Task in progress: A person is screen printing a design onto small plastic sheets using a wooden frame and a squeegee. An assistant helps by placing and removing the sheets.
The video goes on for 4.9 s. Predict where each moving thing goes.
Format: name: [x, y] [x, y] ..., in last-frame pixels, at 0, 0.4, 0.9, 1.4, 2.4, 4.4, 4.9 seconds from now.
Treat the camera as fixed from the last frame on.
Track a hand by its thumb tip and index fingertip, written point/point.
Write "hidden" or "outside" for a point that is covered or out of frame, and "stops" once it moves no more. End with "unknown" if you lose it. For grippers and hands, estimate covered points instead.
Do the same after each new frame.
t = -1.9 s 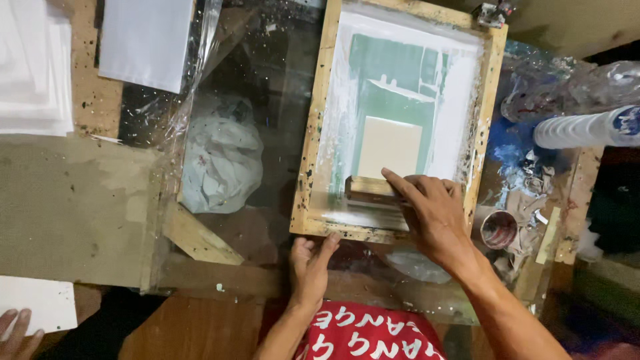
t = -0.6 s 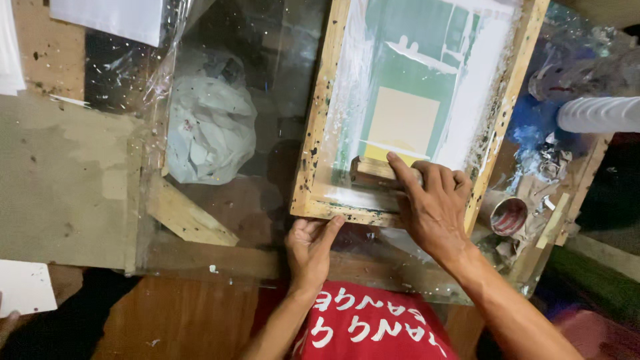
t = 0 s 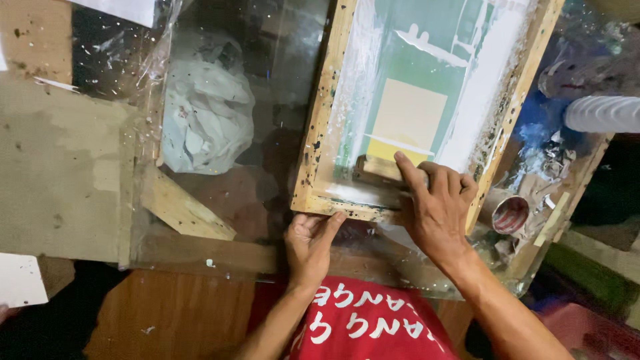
wooden screen printing frame: [424, 88] [423, 94] [425, 91] [428, 90] outside hidden [583, 41]
wooden squeegee: [398, 174] [416, 102] [406, 161] [426, 90] hidden hidden outside
small white plastic sheet: hidden hidden hidden hidden [424, 112] [157, 171] [162, 178]
left hand: [348, 214]/[339, 217] [349, 216]/[338, 217] [343, 221]/[335, 220] [345, 223]/[339, 220] [402, 71]/[386, 81] outside [122, 134]/[132, 122]
right hand: [406, 201]/[402, 162] [421, 128]/[424, 86] [418, 175]/[418, 145] [434, 117]/[434, 75] outside unknown

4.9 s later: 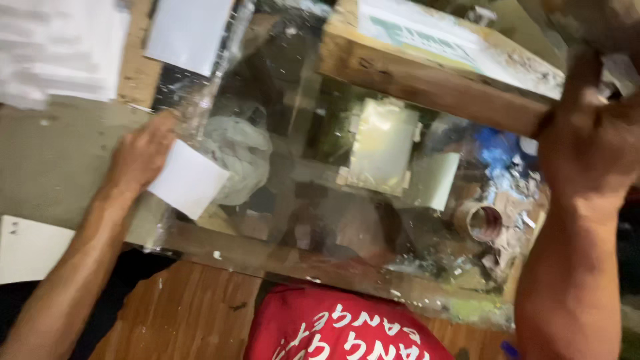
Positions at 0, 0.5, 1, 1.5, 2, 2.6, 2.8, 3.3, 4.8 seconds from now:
wooden screen printing frame: [450, 58] [460, 67] [402, 112] [394, 117] [394, 112] [394, 112] [393, 112] [391, 112] [450, 51]
wooden squeegee: [600, 22] [507, 100] [421, 136] [406, 62] [380, 178] [390, 120] [399, 76] [374, 172] [585, 18]
left hand: [168, 142]/[175, 135] [342, 244]/[322, 197] [333, 227]/[320, 223] [332, 224]/[316, 231] [331, 220]/[326, 210] [332, 219]/[327, 213] [331, 217]/[326, 210] [330, 216]/[321, 220] [351, 115]/[341, 126]
right hand: [582, 62]/[586, 79] [530, 117]/[554, 95] [440, 160]/[438, 126] [416, 80]/[408, 58] [395, 193]/[383, 168] [401, 138]/[397, 111] [406, 99]/[402, 71] [390, 190]/[376, 158] [570, 80]/[586, 40]

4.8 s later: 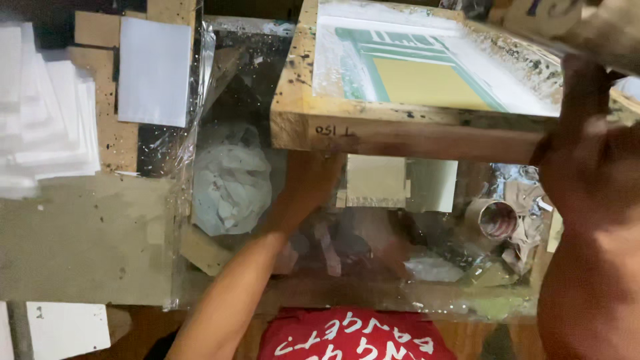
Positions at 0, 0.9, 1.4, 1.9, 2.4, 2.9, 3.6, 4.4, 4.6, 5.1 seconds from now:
wooden screen printing frame: [430, 75] [438, 57] [438, 71] [437, 68] [425, 80] [430, 78] [404, 108] [384, 132] stops
wooden squeegee: [575, 25] [582, 7] [564, 30] [558, 37] [544, 52] [553, 50] [475, 93] [409, 129] [397, 53] [380, 91]
small white plastic sheet: [376, 172] hidden hidden hidden hidden hidden [284, 194] [178, 231] [178, 231] hidden
left hand: [339, 153]/[331, 167] [301, 130]/[315, 126] [300, 147]/[314, 145] [288, 160]/[300, 159] [282, 170]/[292, 170] [290, 140]/[297, 139] [240, 163]/[251, 161] [339, 269]/[319, 249] [340, 265]/[309, 254] [343, 265]/[325, 242]
right hand: [567, 92]/[579, 49] [595, 31]/[617, 9] [576, 71]/[576, 164] [586, 54]/[594, 44] [569, 111]/[558, 121] [573, 89]/[579, 85] unknown

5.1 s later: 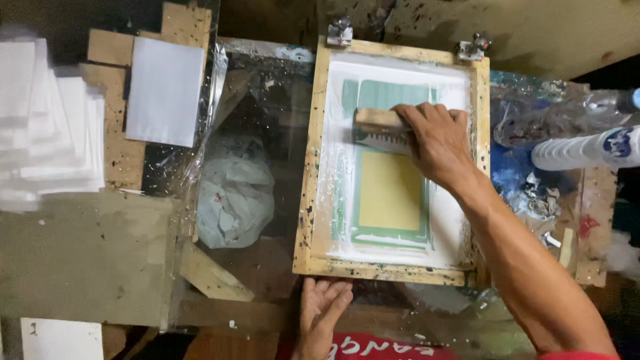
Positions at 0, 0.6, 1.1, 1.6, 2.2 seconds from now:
wooden squeegee: [392, 120] [390, 266] [391, 116] [381, 231] [383, 151]
left hand: [347, 296]/[328, 269] [349, 293]/[327, 293] [346, 290]/[325, 292] [339, 276]/[330, 270] [342, 274]/[333, 273]
right hand: [408, 133]/[397, 118] [396, 277]/[396, 252] [406, 140]/[394, 112] [401, 243]/[381, 220] [398, 170]/[385, 140]

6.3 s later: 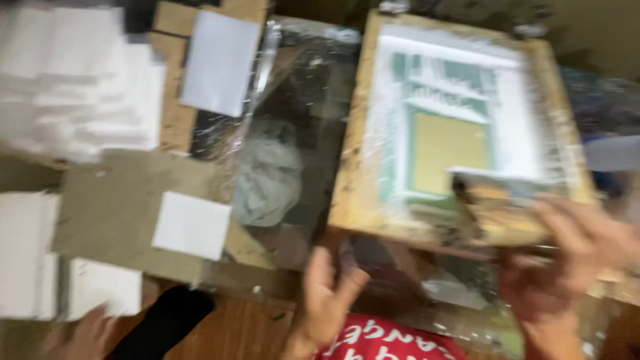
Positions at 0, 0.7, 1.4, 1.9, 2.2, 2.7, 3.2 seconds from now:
wooden screen printing frame: [455, 135] [433, 147] [434, 143] [433, 144] stops
wooden squeegee: [510, 208] [437, 88] [422, 236] [431, 112] [429, 163] [415, 203] [425, 115]
left hand: [354, 274]/[331, 235] [377, 274]/[361, 266] [379, 273]/[356, 271] [377, 269]/[354, 272] [367, 257]/[360, 257] [366, 253]/[360, 254] [367, 253]/[357, 258]
right hand: [530, 238]/[548, 213] [450, 108]/[439, 85] [436, 247]/[428, 223] [443, 126]/[437, 104] [445, 181]/[436, 149] [432, 218]/[414, 190] [434, 143]/[429, 104]

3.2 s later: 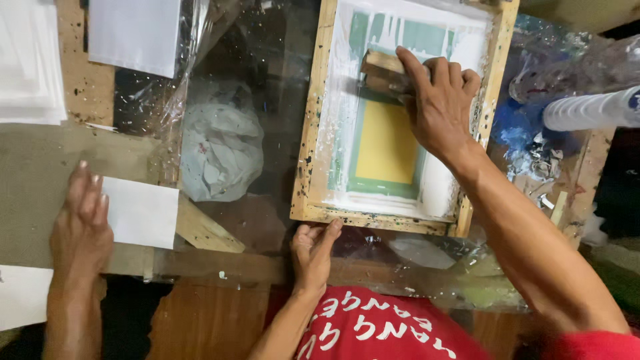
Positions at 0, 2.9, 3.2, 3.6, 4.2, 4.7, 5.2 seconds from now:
wooden screen printing frame: [402, 105] [446, 81] [423, 107] [403, 114] [406, 104] stops
wooden squeegee: [400, 72] [518, 123] [445, 188] [423, 21] [398, 139] [392, 210] [411, 52]
left hand: [339, 228]/[329, 233] [111, 239]/[53, 235] [362, 268]/[321, 229] [352, 257]/[327, 230] [356, 255]/[335, 244] [359, 256]/[332, 244] [352, 243]/[327, 246]
right hand: [409, 105]/[405, 60] [502, 216]/[512, 189] [471, 212]/[465, 185] [441, 47]/[430, 19] [415, 159]/[403, 127] [387, 230]/[397, 196] [428, 70]/[417, 37]

